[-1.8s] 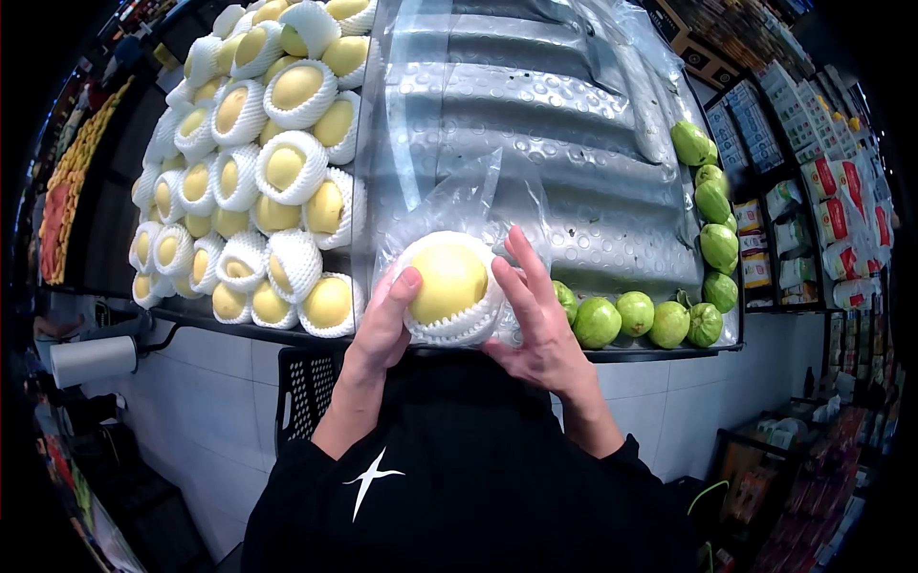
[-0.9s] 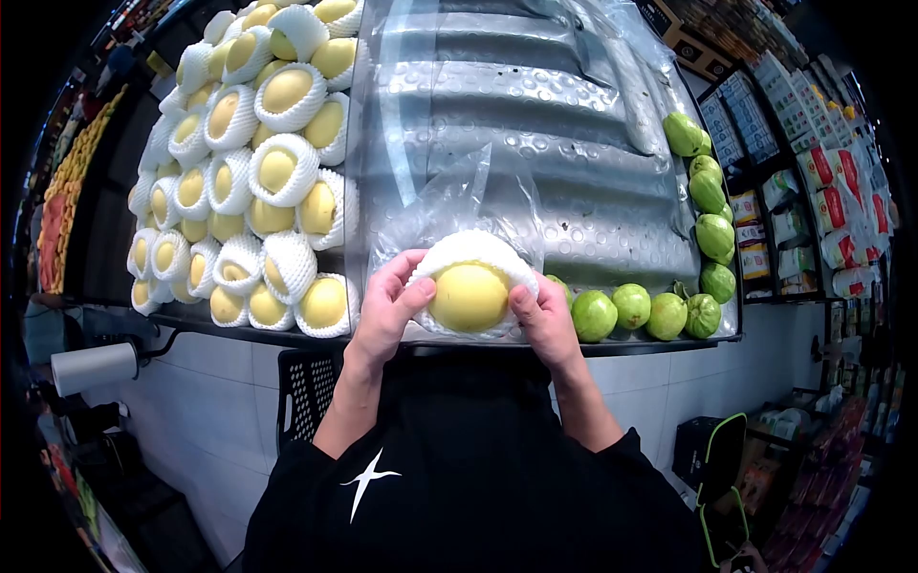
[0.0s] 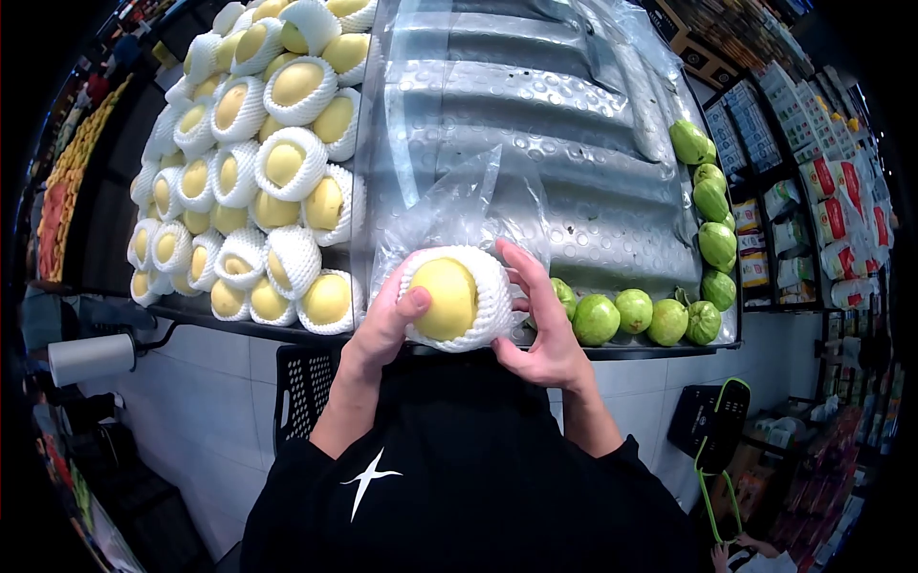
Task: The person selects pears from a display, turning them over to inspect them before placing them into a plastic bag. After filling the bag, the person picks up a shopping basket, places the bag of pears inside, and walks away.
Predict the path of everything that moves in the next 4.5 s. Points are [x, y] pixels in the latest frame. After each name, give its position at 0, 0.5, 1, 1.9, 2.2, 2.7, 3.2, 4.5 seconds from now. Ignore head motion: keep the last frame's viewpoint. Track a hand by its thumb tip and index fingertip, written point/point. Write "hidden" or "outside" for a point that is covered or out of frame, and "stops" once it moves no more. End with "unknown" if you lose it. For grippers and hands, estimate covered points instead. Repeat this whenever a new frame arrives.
yellow pear in white foam net: [453, 298] [468, 294] [427, 291] [244, 231] [244, 233] stops
left hand: [423, 291]/[447, 254] [366, 280]/[438, 296] [420, 343]/[412, 256] [264, 253]/[211, 212] [267, 256]/[212, 212] [360, 353]/[352, 331] [322, 477]/[301, 460] [423, 532]/[418, 523]
right hand: [491, 340]/[504, 248] [465, 345]/[487, 255] [424, 310]/[432, 267] [404, 299]/[418, 262] [413, 310]/[420, 284] [441, 316]/[441, 298] [458, 405]/[452, 397] [372, 563]/[359, 550]

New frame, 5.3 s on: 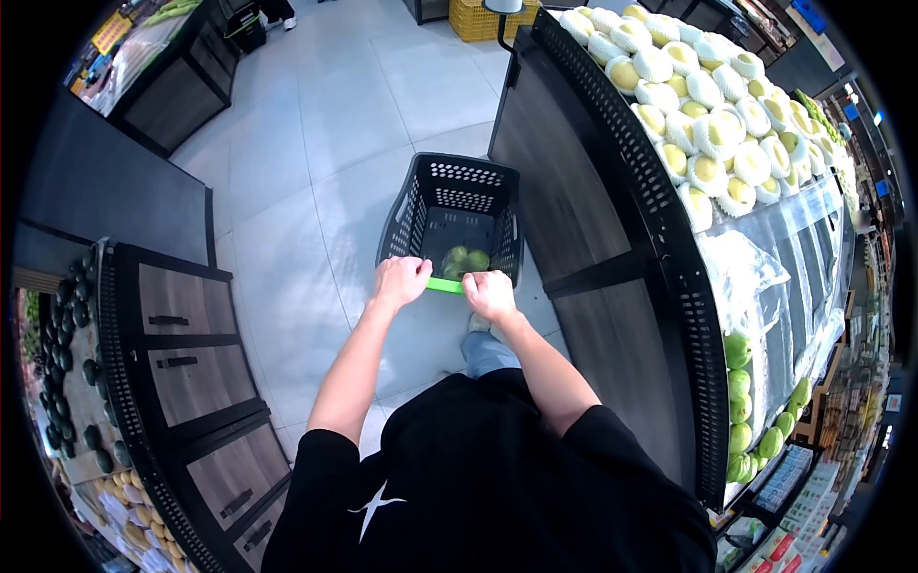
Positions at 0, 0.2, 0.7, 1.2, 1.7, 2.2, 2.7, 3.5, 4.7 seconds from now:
black shopping basket with green handle: [453, 222] [452, 213] [439, 190] [428, 159] [421, 134] [420, 106] [427, 88] [478, 64] [535, 62]
left hand: [427, 262]/[419, 273] [443, 247]/[434, 258] [444, 200]/[438, 213] [426, 146]/[421, 157] [404, 99]/[400, 110] [387, 65]/[383, 72] [386, 39]/[382, 43] outside outside
right hand: [469, 275]/[472, 289] [484, 248]/[488, 261] [487, 190]/[491, 200] [468, 136]/[469, 143] [444, 93]/[442, 99] [426, 67]/[423, 73] [414, 42]/[412, 48] [434, 1]/[431, 10] outside

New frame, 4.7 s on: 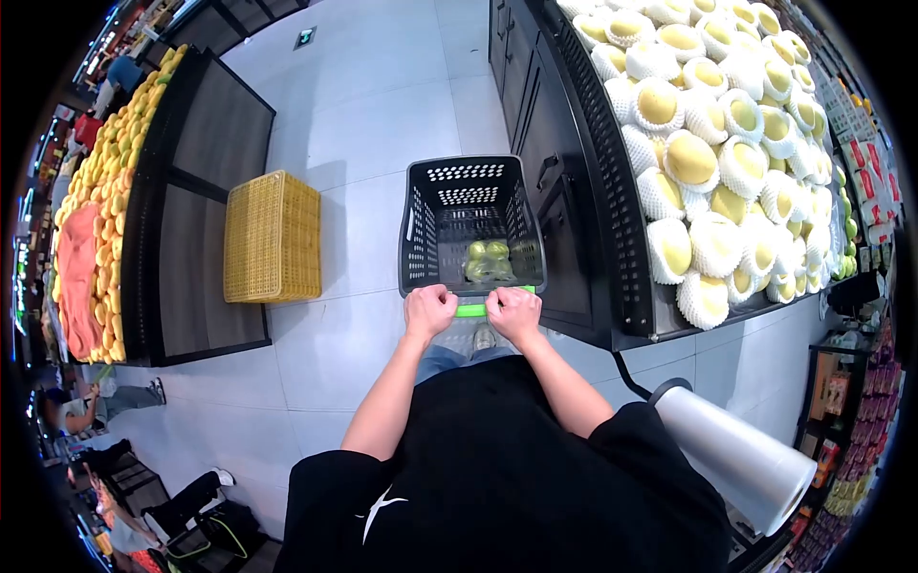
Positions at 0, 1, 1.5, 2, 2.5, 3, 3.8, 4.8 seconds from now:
black shopping basket with green handle: [470, 229] [454, 123] [452, 84] [457, 50] [457, 31] [451, 22] [455, 13] [466, 4]
left hand: [450, 294]/[444, 303] [447, 131]/[445, 147] [438, 77]/[433, 90] [433, 41]/[427, 48] [437, 16]/[433, 23] [438, 2]/[436, 8] outside outside
right hand: [493, 292]/[500, 303] [482, 126]/[482, 132] [471, 73]/[470, 77] [465, 32]/[465, 35] [466, 8]/[465, 11] outside/[463, 3] outside outside

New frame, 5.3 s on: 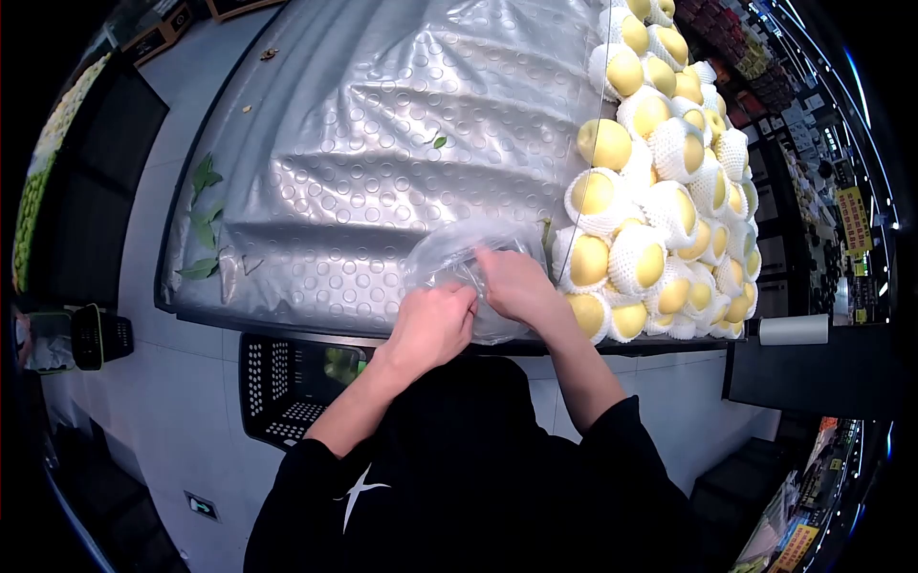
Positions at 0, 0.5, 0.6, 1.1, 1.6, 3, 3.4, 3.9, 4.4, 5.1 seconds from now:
clear plastic bag: [473, 272] [468, 239] [470, 240] [475, 296] [475, 291] [496, 267] stops
yellow pear in white foam net: [677, 148] [677, 148] [677, 148] [677, 148] [677, 148] [683, 134] [547, 261] [529, 281] [534, 282] [512, 282]
left hand: [459, 312]/[467, 306] [451, 285]/[461, 266] [454, 279]/[462, 259] [425, 315]/[414, 289] [431, 321]/[435, 287] [524, 328]/[530, 315] [501, 269]/[523, 264] [504, 298]/[504, 257] [511, 288]/[511, 262] [519, 298]/[493, 235]
right hand: [488, 285]/[479, 254] [487, 257]/[479, 226] [486, 253]/[478, 224] [519, 293]/[515, 274] [498, 299]/[495, 278] [672, 157]/[709, 115] [532, 328]/[593, 228] [562, 292]/[554, 237] [574, 296]/[550, 240] [558, 294]/[554, 236]

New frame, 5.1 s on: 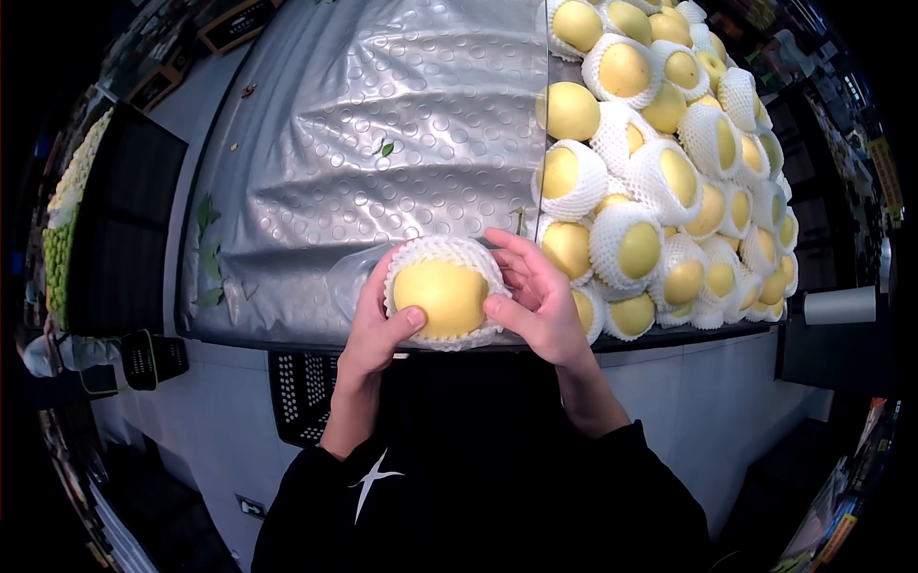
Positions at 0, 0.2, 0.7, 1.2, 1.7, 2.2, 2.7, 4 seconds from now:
clear plastic bag: [366, 284] [366, 284] [366, 284] [366, 284] [366, 284] [366, 284] [388, 305] [430, 297]
yellow pear in white foam net: [443, 292] [441, 291] [483, 267] [459, 278] [447, 288] [443, 276] [447, 290] [454, 298]
left hand: [432, 314]/[423, 242] [414, 304]/[420, 247] [424, 314]/[417, 236] [447, 291]/[430, 236] [425, 304]/[440, 254] [458, 300]/[432, 241] [393, 282]/[400, 280] [441, 328]/[432, 270]
right hand: [483, 305]/[486, 234] [481, 310]/[489, 236] [494, 311]/[506, 230] [495, 294]/[490, 246] [484, 297]/[469, 264] [448, 328]/[448, 244] [452, 306]/[457, 235] [486, 339]/[477, 301]

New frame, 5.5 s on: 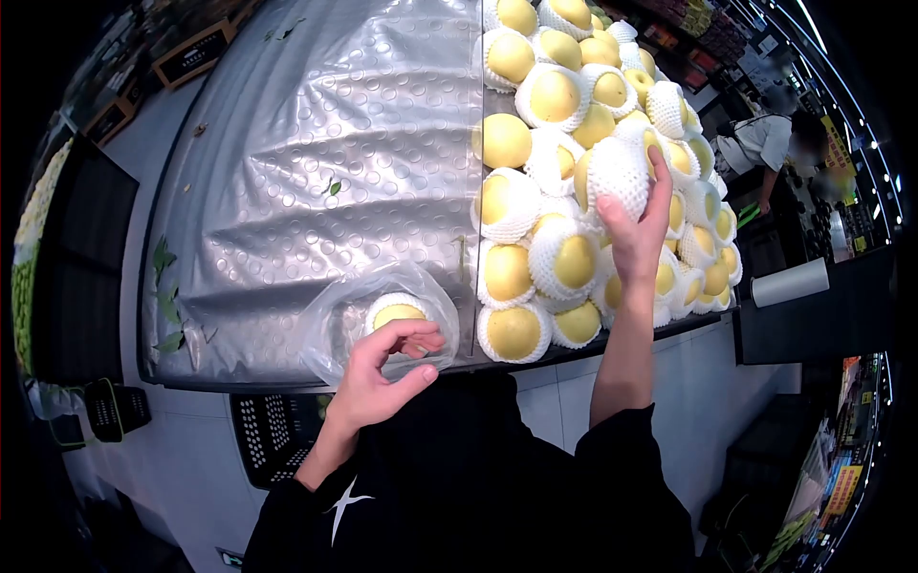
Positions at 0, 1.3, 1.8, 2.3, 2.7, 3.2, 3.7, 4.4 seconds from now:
clear plastic bag: [379, 319] [379, 319] [379, 319] [379, 319] [379, 319] [379, 319] [354, 331] [365, 333]
yellow pear in white foam net: [614, 179] [412, 322] [401, 315] [423, 312] [404, 313] [399, 306] [416, 319] [332, 353]
left hand: [433, 369]/[434, 326] [404, 333]/[384, 276] [365, 308]/[379, 280] [382, 316]/[393, 283] [386, 327]/[385, 276] [414, 338]/[369, 267] [327, 342]/[307, 317] [289, 374]/[292, 307]
right hand: [591, 201]/[638, 150] [441, 345]/[446, 271] [437, 364]/[432, 276] [456, 324]/[439, 285] [448, 321]/[437, 279] [413, 366]/[411, 285] [429, 341]/[414, 267] [338, 382]/[314, 317]

